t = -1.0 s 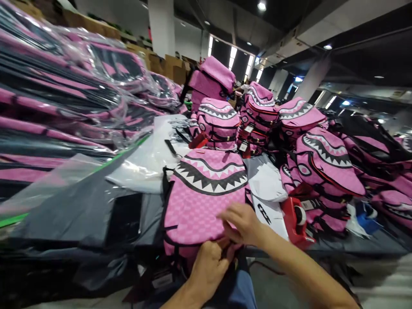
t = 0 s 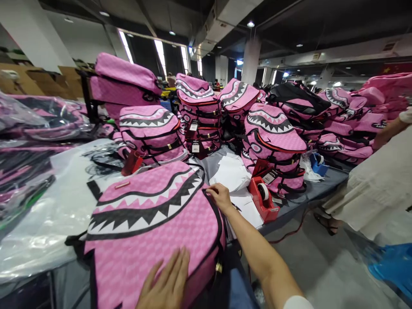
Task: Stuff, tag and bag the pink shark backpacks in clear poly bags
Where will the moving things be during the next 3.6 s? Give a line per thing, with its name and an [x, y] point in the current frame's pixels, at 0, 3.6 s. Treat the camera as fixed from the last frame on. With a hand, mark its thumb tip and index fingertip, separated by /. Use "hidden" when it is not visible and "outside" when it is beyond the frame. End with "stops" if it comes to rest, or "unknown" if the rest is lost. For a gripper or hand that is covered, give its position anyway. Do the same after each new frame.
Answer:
right hand: [209, 186]/[207, 188] outside/[198, 302]

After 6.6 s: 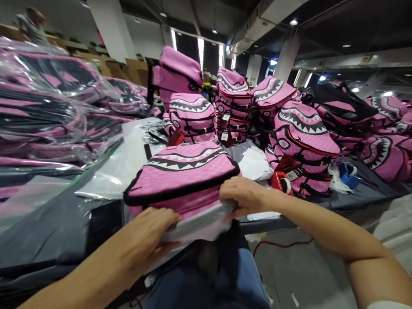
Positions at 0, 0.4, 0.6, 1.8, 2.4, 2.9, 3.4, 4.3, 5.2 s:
pink shark backpack: [182, 183] [190, 175] [188, 176] [190, 192] [188, 190] [187, 197] [189, 194] [190, 193] hidden
white translucent wrapping sheet: [196, 227] [207, 206] [204, 215] [198, 251] [197, 255] [193, 264] [216, 246] [199, 254] hidden
right hand: [218, 221]/[223, 208] [226, 193]/[227, 198] [223, 204]/[226, 205] [215, 233]/[215, 235] [215, 240]/[216, 240] [225, 251]/[219, 254] [225, 225]/[228, 233] [211, 254]/[215, 248] [246, 233]/[245, 220]

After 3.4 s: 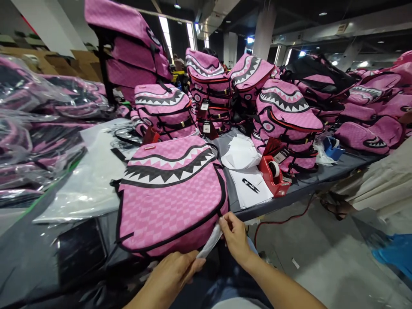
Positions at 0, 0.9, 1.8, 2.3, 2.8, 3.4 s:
white translucent wrapping sheet: [210, 242] [194, 253] hidden hidden [223, 231] [223, 233]
piece of clear tape: hidden hidden hidden hidden [262, 207] [216, 260]
left hand: [203, 258]/[197, 274] [157, 264]/[171, 256] unknown
right hand: [216, 220]/[221, 227] [207, 251]/[210, 244] [239, 224]/[237, 211] [280, 176]/[281, 183] [263, 199]/[265, 213] [216, 257]/[213, 262]

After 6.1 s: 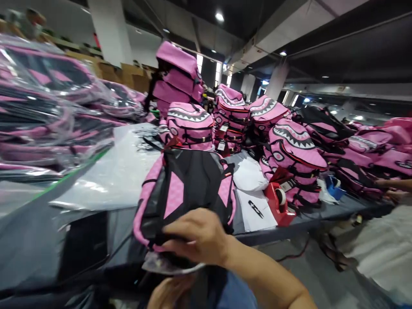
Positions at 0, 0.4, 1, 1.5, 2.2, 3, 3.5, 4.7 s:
pink shark backpack: [188, 199] [175, 196] [171, 203] stops
white translucent wrapping sheet: hidden hidden [260, 196] [248, 253] [257, 256] [201, 258] [203, 254] [201, 251]
right hand: [167, 239]/[165, 233] [254, 219]/[257, 219] [266, 190]/[266, 194] [260, 246]/[251, 238] [256, 229]/[257, 241] [200, 251]/[203, 245] [206, 235]/[209, 241] [212, 247]/[208, 245]

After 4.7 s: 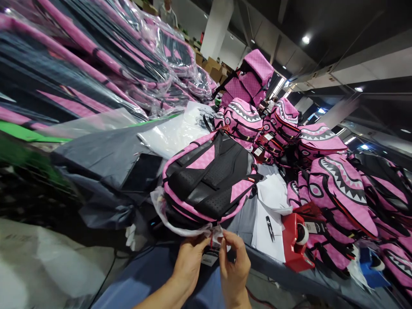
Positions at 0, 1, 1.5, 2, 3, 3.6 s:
white translucent wrapping sheet: [214, 239] [213, 232] [212, 239] [221, 248] [226, 249] [214, 238]
piece of clear tape: hidden hidden hidden hidden [313, 270] [217, 232]
left hand: [214, 235]/[210, 230] [213, 246]/[209, 234] [217, 233]/[215, 226] [224, 240]/[216, 232] [225, 237]/[218, 241] [224, 237]/[216, 227]
right hand: [225, 242]/[224, 238] [215, 234]/[211, 239] [220, 228]/[218, 235] [215, 265]/[219, 244] [317, 263]/[314, 277] [217, 233]/[218, 237]

